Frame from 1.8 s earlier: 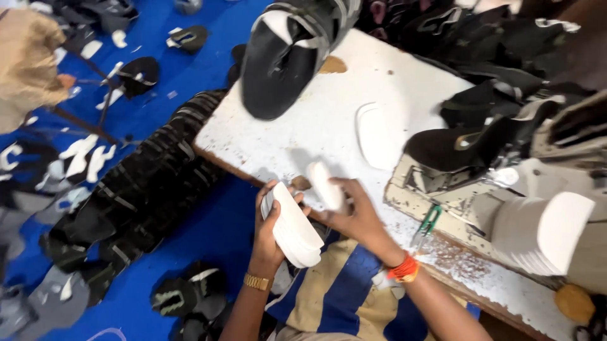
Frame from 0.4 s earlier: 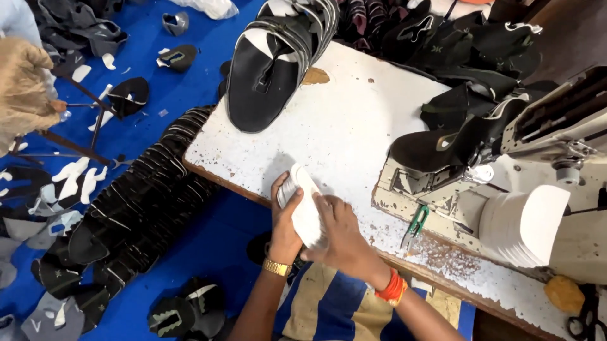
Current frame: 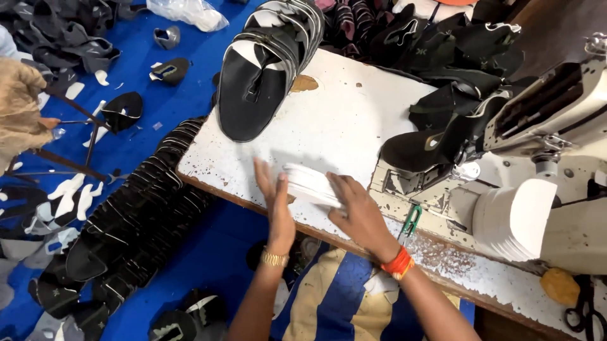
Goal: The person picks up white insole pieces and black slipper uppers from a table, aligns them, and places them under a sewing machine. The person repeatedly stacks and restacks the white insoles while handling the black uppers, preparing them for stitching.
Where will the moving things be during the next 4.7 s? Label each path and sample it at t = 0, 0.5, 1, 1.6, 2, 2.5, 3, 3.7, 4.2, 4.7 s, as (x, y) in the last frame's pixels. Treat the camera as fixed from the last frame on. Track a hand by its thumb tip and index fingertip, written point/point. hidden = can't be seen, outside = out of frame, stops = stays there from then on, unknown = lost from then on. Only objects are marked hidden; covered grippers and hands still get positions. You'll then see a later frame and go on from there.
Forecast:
stack of white insole pieces: (311, 185) (323, 183) (323, 186) (326, 182) (325, 190) (281, 220) (233, 252) (232, 240) stops
left hand: (278, 175)/(259, 160) (328, 210)/(318, 165) (329, 200)/(323, 162) (328, 200)/(313, 152) (325, 206)/(313, 161) (278, 234)/(256, 194) (234, 267)/(225, 254) (241, 266)/(218, 253) (234, 252)/(218, 248) (247, 265)/(218, 248)
right hand: (331, 215)/(331, 173) (322, 203)/(333, 163) (324, 206)/(336, 154) (324, 199)/(347, 152) (322, 208)/(338, 168) (285, 242)/(301, 210) (239, 258)/(247, 229) (245, 246)/(255, 223) (244, 252)/(244, 227) (246, 240)/(253, 220)

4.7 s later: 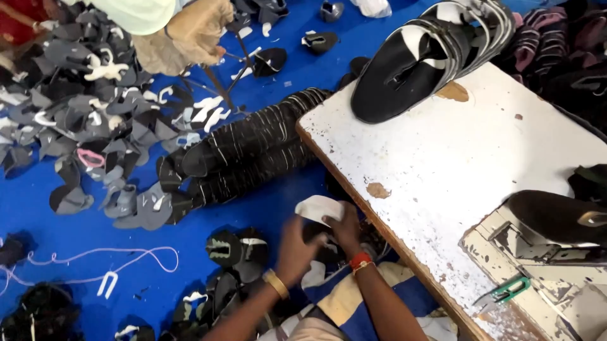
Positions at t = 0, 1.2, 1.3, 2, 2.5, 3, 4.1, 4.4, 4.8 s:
stack of white insole pieces: (320, 208) (320, 198) (304, 190) (327, 210) (307, 212) (316, 215) (303, 222) (292, 245) (310, 217)
left hand: (324, 237)/(307, 210) (314, 198)/(298, 191) (302, 196)/(286, 188) (324, 212)/(309, 199) (302, 213)/(297, 200) (309, 218)/(300, 203) (305, 226)/(301, 214) (290, 254)/(300, 235) (302, 218)/(291, 201)
right hand: (326, 217)/(339, 203) (325, 223)/(319, 217) (327, 216)/(319, 213) (347, 205)/(351, 202) (323, 218)/(346, 197) (318, 229)/(333, 212) (307, 242)/(319, 215) (302, 264)/(310, 230) (314, 235)/(327, 215)

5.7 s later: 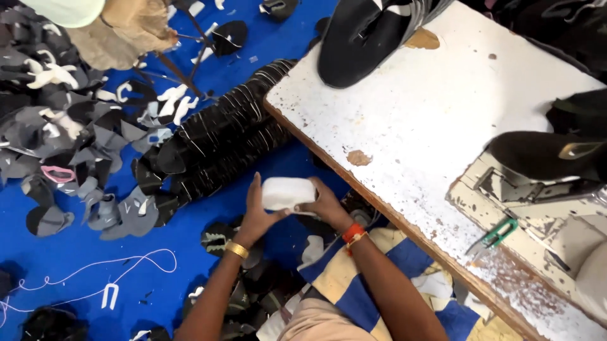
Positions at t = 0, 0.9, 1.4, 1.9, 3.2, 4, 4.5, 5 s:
stack of white insole pieces: (287, 193) (302, 186) (278, 174) (387, 233) outside outside outside outside
left hand: (286, 211)/(253, 175) (302, 192)/(279, 184) (276, 181)/(258, 180) (379, 248)/(375, 218) outside outside outside outside
right hand: (296, 209)/(305, 184) (313, 195)/(317, 177) (305, 203)/(305, 201) (388, 236)/(406, 202) outside outside outside outside

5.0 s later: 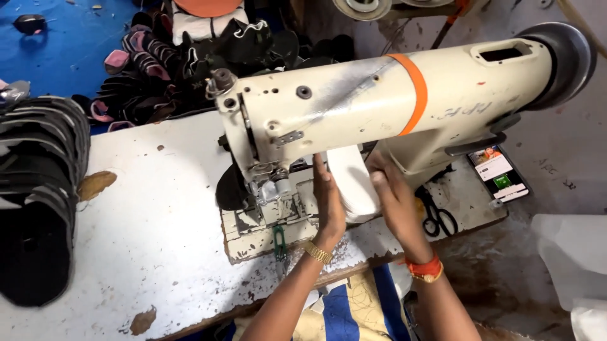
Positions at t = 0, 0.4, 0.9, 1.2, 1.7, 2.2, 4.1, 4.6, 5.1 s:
stack of white insole pieces: (353, 180) (346, 172) (342, 170) (342, 165) (343, 168) (348, 168) (354, 181) stops
single white insole piece: hidden hidden hidden hidden hidden hidden (189, 285) (252, 263) (286, 251)
black slipper upper with green strip: (33, 246) (33, 246) (33, 246) (33, 246) (33, 246) (33, 246) hidden hidden (209, 263)
left hand: (325, 177)/(316, 151) (304, 204)/(298, 172) (179, 277)/(156, 255) (181, 274)/(153, 255) (208, 264)/(180, 247) (172, 271)/(140, 257) unknown
right hand: (376, 175)/(377, 156) (338, 182)/(366, 155) (334, 186)/(361, 172) (329, 183)/(356, 154) (336, 181)/(342, 129) (336, 177)/(359, 145) (203, 284)/(193, 274) unknown

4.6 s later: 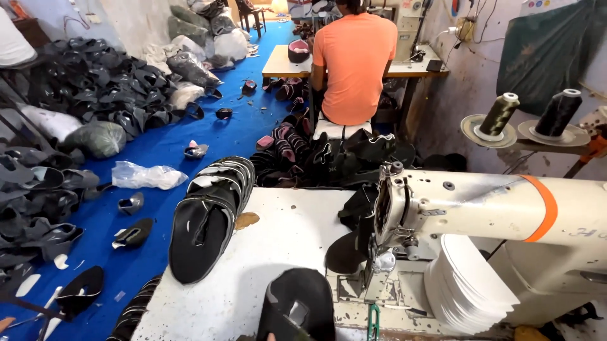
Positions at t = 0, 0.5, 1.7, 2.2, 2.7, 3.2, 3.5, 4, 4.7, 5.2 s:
single white insole piece: (337, 330) (363, 337) hidden hidden hidden hidden hidden hidden hidden hidden
black slipper upper with green strip: hidden (300, 315) (327, 317) (362, 292) (352, 274) (350, 265) (352, 266) (357, 275) (358, 299) (352, 276)
black slipper upper: (349, 246) (349, 246) (349, 246) (349, 246) (349, 246) (349, 246) (364, 190) (370, 163) stops

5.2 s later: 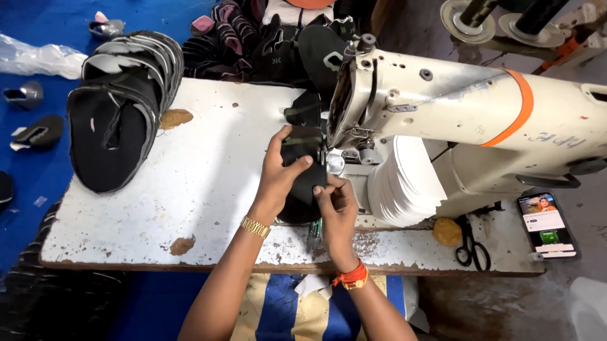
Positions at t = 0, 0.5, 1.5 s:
black slipper upper with green strip: (303, 175) (316, 159) (313, 155)
left hand: (311, 161)/(294, 129) (329, 141)/(318, 84) (335, 134)/(341, 99)
right hand: (318, 190)/(324, 180) (357, 203)/(365, 184) (362, 200)/(369, 179)

